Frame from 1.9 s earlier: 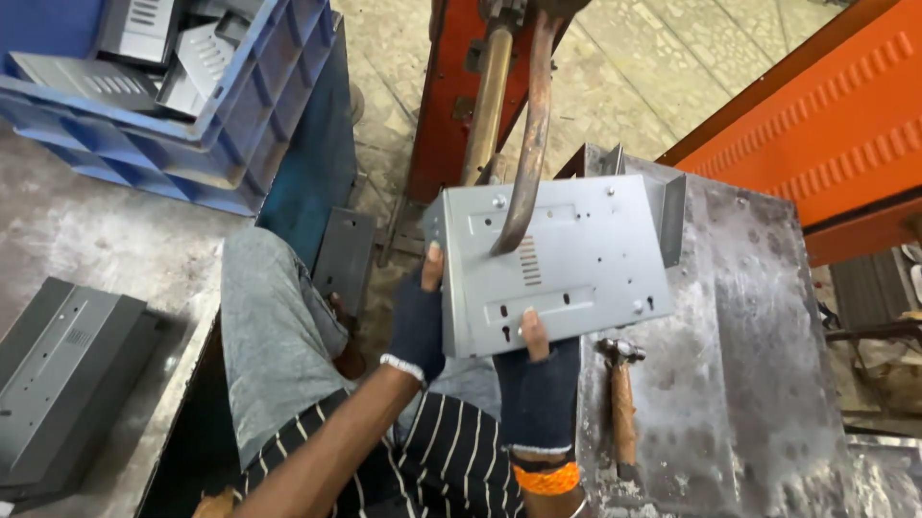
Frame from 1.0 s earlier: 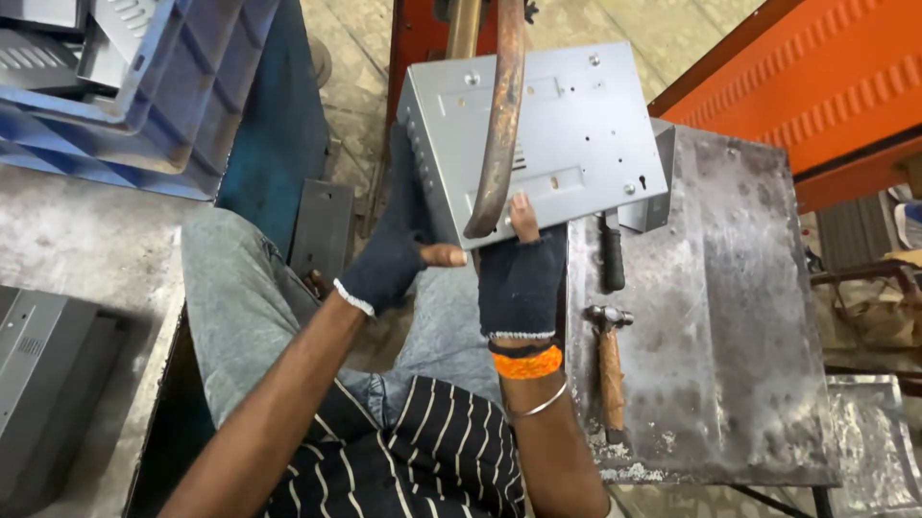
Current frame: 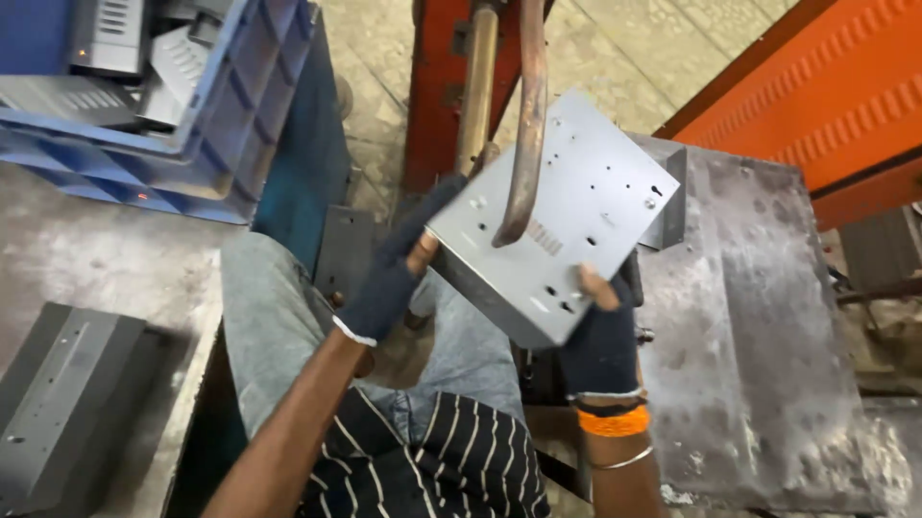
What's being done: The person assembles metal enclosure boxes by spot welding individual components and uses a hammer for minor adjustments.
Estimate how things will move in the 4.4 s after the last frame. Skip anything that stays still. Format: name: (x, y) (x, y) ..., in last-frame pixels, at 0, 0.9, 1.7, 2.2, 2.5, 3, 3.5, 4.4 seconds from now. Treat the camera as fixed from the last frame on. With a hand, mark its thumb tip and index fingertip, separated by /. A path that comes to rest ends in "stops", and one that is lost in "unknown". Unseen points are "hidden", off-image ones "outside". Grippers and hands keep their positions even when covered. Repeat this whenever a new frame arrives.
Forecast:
gray sheet-metal enclosure body: (555, 219) (581, 201) (549, 170) (520, 191) (497, 181) (552, 195) (537, 220) (585, 242)
left hand: (432, 234)/(445, 193) (472, 254)/(486, 249) (467, 286)/(454, 233) (431, 278)/(424, 231) (397, 259)/(392, 217) (458, 292)/(457, 272) (453, 270)/(411, 229) (485, 270)/(476, 185)
right hand: (584, 270)/(576, 232) (609, 250)/(601, 225) (594, 195)/(576, 187) (566, 214)/(546, 204) (542, 214)/(528, 197) (604, 220)/(581, 205) (570, 257)/(571, 234) (524, 223)/(539, 250)

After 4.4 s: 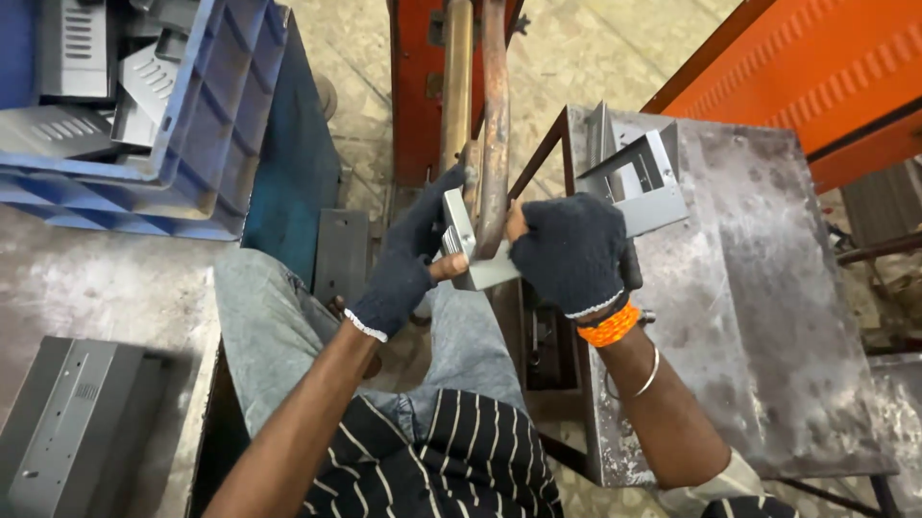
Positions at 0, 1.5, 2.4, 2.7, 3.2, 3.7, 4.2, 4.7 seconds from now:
gray sheet-metal enclosure body: (576, 223) (521, 330) (541, 305) (552, 318) (405, 305) (360, 189) (354, 195) (371, 180)
wooden-handled ball-peen hammer: (647, 319) (647, 319) (544, 500) (564, 423) (667, 390) (643, 364) stops
left hand: (472, 263)/(455, 172) (400, 305)/(430, 294) (452, 291)/(468, 309) (461, 299)/(470, 326) (465, 261)/(441, 286) (441, 184)/(417, 199) (439, 213)/(420, 217) (447, 180)/(433, 183)
right hand: (509, 209)/(528, 236) (565, 305)/(573, 302) (531, 464)/(547, 441) (543, 399)/(558, 401) (605, 317)/(614, 295) (480, 252)/(500, 170) (478, 263)/(490, 188) (520, 212)/(517, 173)

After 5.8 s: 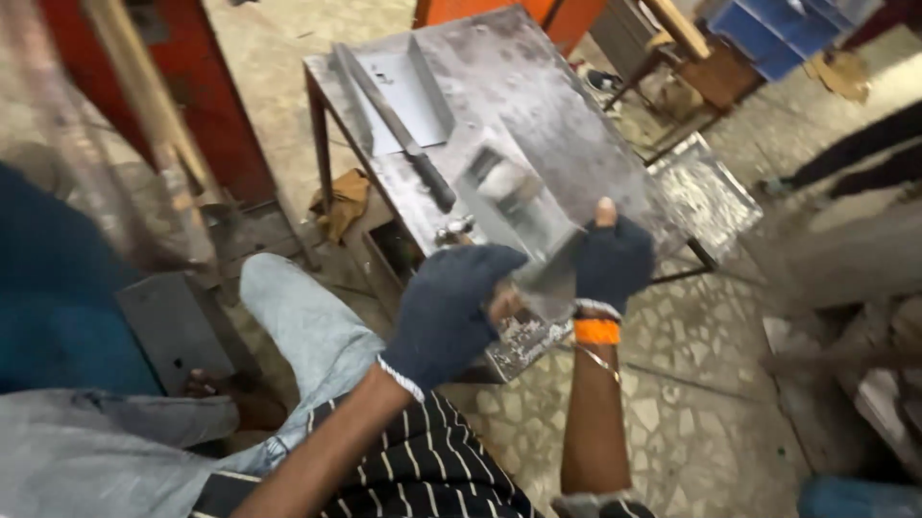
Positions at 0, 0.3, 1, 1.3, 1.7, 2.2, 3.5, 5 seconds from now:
gray sheet-metal enclosure body: (519, 216) (577, 228) hidden hidden hidden hidden (433, 266) (433, 266)
gray sheet-metal enclosure body: hidden hidden outside outside (0, 349) (165, 293) (377, 71) (305, 164)
small louvered metal panel: outside outside outside outside outside outside (108, 322) (157, 276)
left hand: (513, 300)/(519, 265) (480, 280)/(489, 259) outside outside outside outside (150, 290)/(162, 293) (263, 312)/(137, 260)
right hand: (595, 200)/(583, 230) (531, 247)/(543, 235) (59, 466)/(30, 470) outside outside (129, 334)/(150, 307) (352, 121)/(355, 85) (269, 230)/(262, 187)

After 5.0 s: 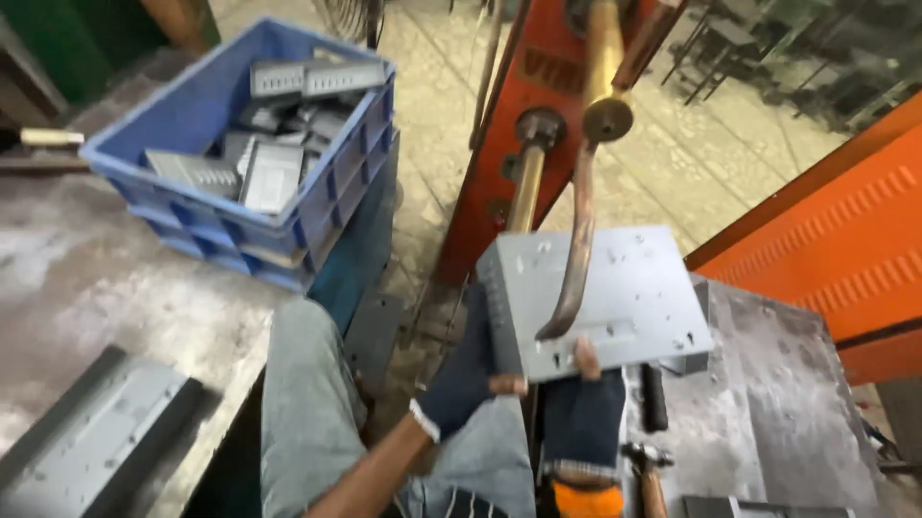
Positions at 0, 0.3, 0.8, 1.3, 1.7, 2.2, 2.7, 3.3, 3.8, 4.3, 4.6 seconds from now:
gray sheet-metal enclosure body: (598, 302) (605, 263) (598, 253) (599, 265) (590, 300) (597, 290) (603, 280) (589, 249) (569, 256) (569, 267) (553, 253)
small louvered metal panel: (497, 309) (505, 263) (505, 250) (503, 270) (514, 349) (553, 361) (561, 365) (580, 344) (571, 346) (542, 360) (509, 343)
left hand: (522, 385)/(472, 281) (535, 350)/(487, 245) (533, 334)/(484, 229) (498, 311)/(495, 258) (472, 286)/(462, 240) (504, 305)/(526, 293) (502, 306)/(520, 299) (533, 333)/(532, 282) (527, 338)/(512, 287) (485, 336)/(484, 285) (459, 321)/(463, 273)
right hand: (583, 342)/(593, 309) (588, 305)/(586, 289) (577, 295)/(561, 294) (580, 309)/(587, 282) (600, 346)/(596, 316) (639, 317)/(619, 297) (639, 314)/(628, 292) (637, 274)/(617, 261) (617, 270)/(603, 261) (610, 293)/(595, 281) (586, 289)/(576, 272)

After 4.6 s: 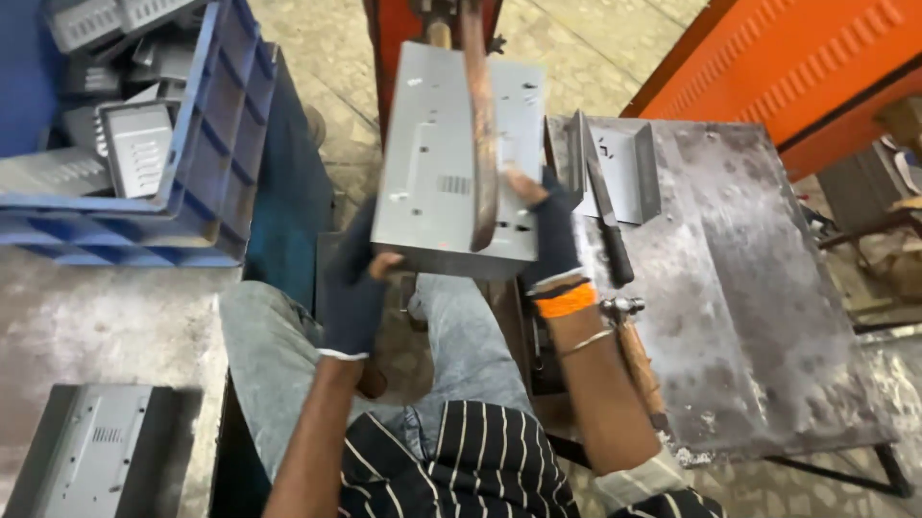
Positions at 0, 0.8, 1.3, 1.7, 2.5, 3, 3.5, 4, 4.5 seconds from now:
gray sheet-metal enclosure body: (464, 155) (501, 208) (522, 228) (552, 213) (544, 203) (557, 244) (517, 326) (534, 304) (538, 297)
wooden-handled ball-peen hammer: (638, 360) (638, 360) (638, 360) (638, 360) (638, 360) (638, 360) (638, 360) (645, 376) (584, 386)
small louvered metal panel: (451, 262) (465, 279) (437, 228) (449, 226) (444, 222) (455, 263) (518, 318) (537, 282) (540, 276)
left hand: (396, 259)/(380, 210) (442, 250)/(406, 214) (450, 235)/(424, 171) (464, 253)/(440, 165) (459, 235)/(443, 171) (388, 236)/(449, 200) (421, 306)/(438, 312) (450, 295)/(459, 317) (450, 293)/(457, 326)
right hand: (508, 180)/(496, 167) (561, 224)/(556, 213) (493, 195)/(505, 213) (496, 196)/(510, 220) (497, 192)/(513, 209) (507, 231)/(527, 250) (581, 317)/(579, 306) (625, 336)/(628, 329) (561, 371)/(566, 363)

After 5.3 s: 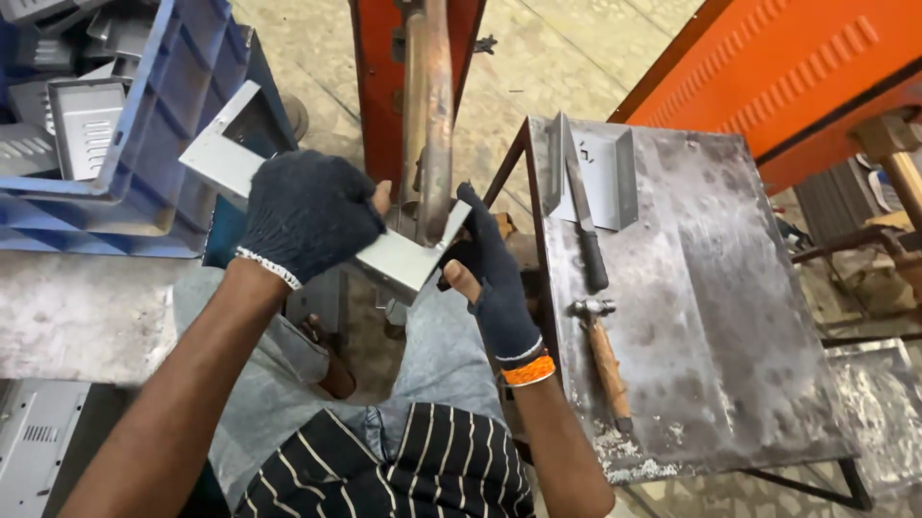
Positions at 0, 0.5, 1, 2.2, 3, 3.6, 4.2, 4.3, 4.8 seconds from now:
gray sheet-metal enclosure body: (317, 209) (306, 192) (312, 195) (344, 266) (741, 382) hidden hidden hidden hidden
gray sheet-metal enclosure body: (36, 443) (36, 443) (36, 443) (36, 443) (19, 459) (6, 471) (99, 197) (231, 104) (344, 55)
small louvered metal panel: (449, 242) (438, 239) (437, 241) (469, 288) (680, 392) hidden hidden hidden hidden
left hand: (389, 188)/(362, 208) (385, 194)/(365, 202) (386, 207)/(366, 210) (425, 253)/(401, 272) (600, 386)/(595, 380) (83, 460)/(70, 461) outside outside (155, 120)/(136, 116)
right hand: (447, 261)/(470, 194) (422, 251)/(443, 175) (420, 262)/(440, 198) (503, 242)/(465, 252) (678, 381)/(702, 376) (285, 356)/(294, 343) (167, 262)/(193, 222) (230, 204)/(258, 164) (324, 83)/(344, 76)

